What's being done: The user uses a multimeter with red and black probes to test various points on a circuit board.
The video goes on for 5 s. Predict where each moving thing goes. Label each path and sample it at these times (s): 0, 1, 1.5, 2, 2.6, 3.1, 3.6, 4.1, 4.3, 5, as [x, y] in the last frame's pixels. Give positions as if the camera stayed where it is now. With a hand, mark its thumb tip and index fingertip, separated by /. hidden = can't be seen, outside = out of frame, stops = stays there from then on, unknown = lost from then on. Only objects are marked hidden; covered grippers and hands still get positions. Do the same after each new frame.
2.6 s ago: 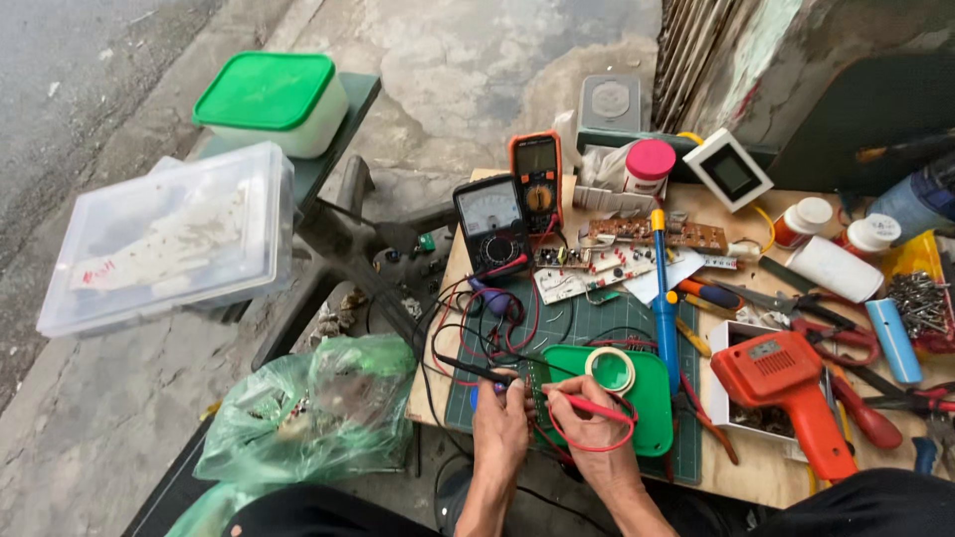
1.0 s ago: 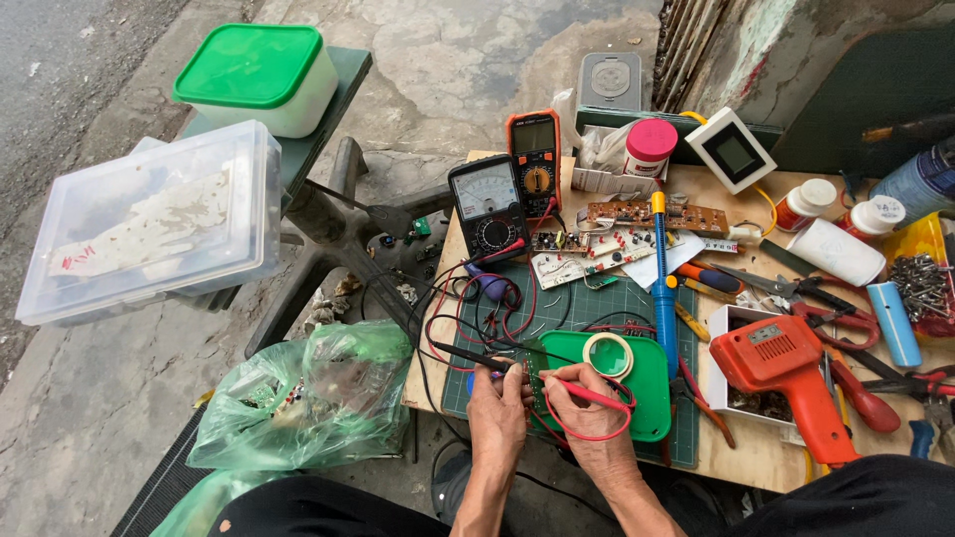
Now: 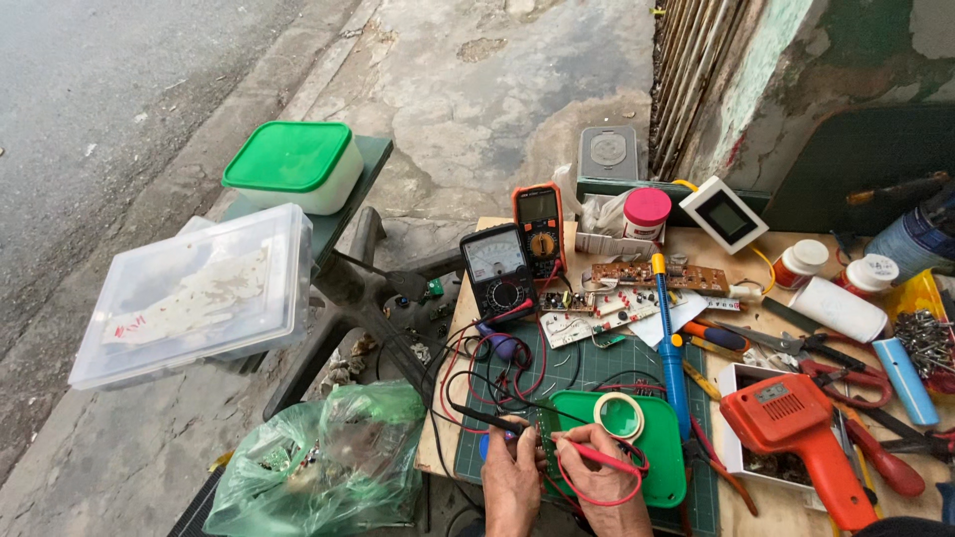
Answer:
black multimeter probe: [492, 421] [492, 420] [490, 421] [488, 418] [486, 436] stops

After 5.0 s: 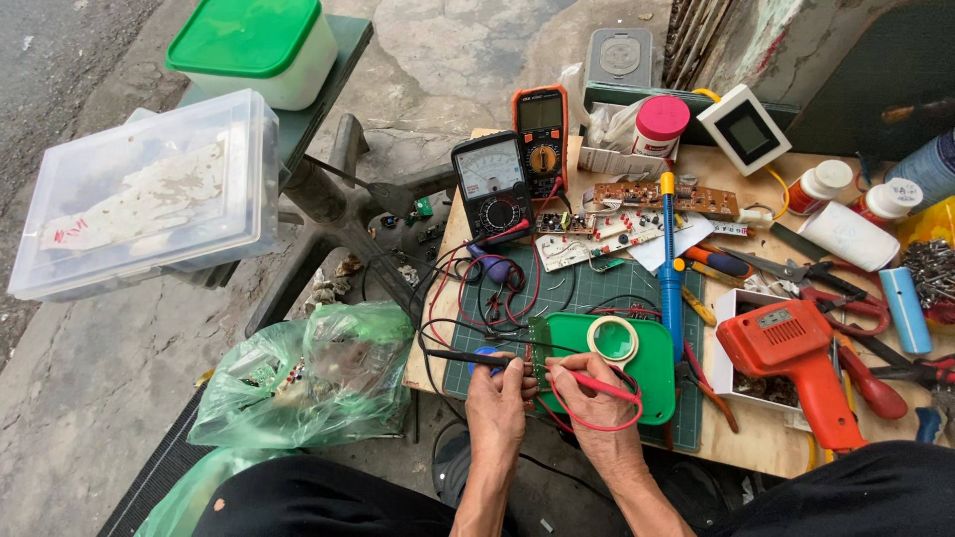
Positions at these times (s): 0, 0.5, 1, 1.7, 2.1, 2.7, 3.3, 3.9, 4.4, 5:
black multimeter probe: [476, 358] [476, 356] [476, 356] [477, 360] [478, 358] [479, 353] [487, 340] [485, 341] stops

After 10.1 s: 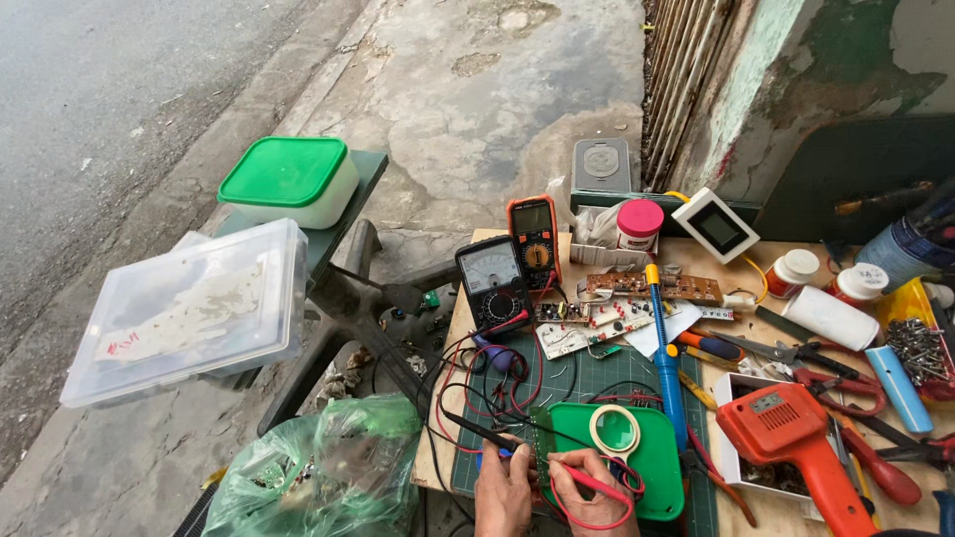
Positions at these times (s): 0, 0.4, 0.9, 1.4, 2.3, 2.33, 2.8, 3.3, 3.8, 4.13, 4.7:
red multimeter probe: [589, 480] [592, 482] [593, 482] [597, 485] [597, 494] stops
black multimeter probe: [483, 433] [482, 440] [484, 432] [481, 436] [482, 466] [482, 466] [480, 472] stops
left hand: [522, 448]/[520, 447] [520, 451]/[520, 449] [522, 451]/[521, 447] [523, 451]/[523, 449] [527, 475]/[528, 474] [527, 475]/[528, 474] [523, 472]/[522, 467] stops
right hand: [554, 466]/[556, 462] [554, 467]/[553, 469] [553, 468]/[553, 469] [556, 470]/[556, 474] [555, 481]/[556, 483] stops

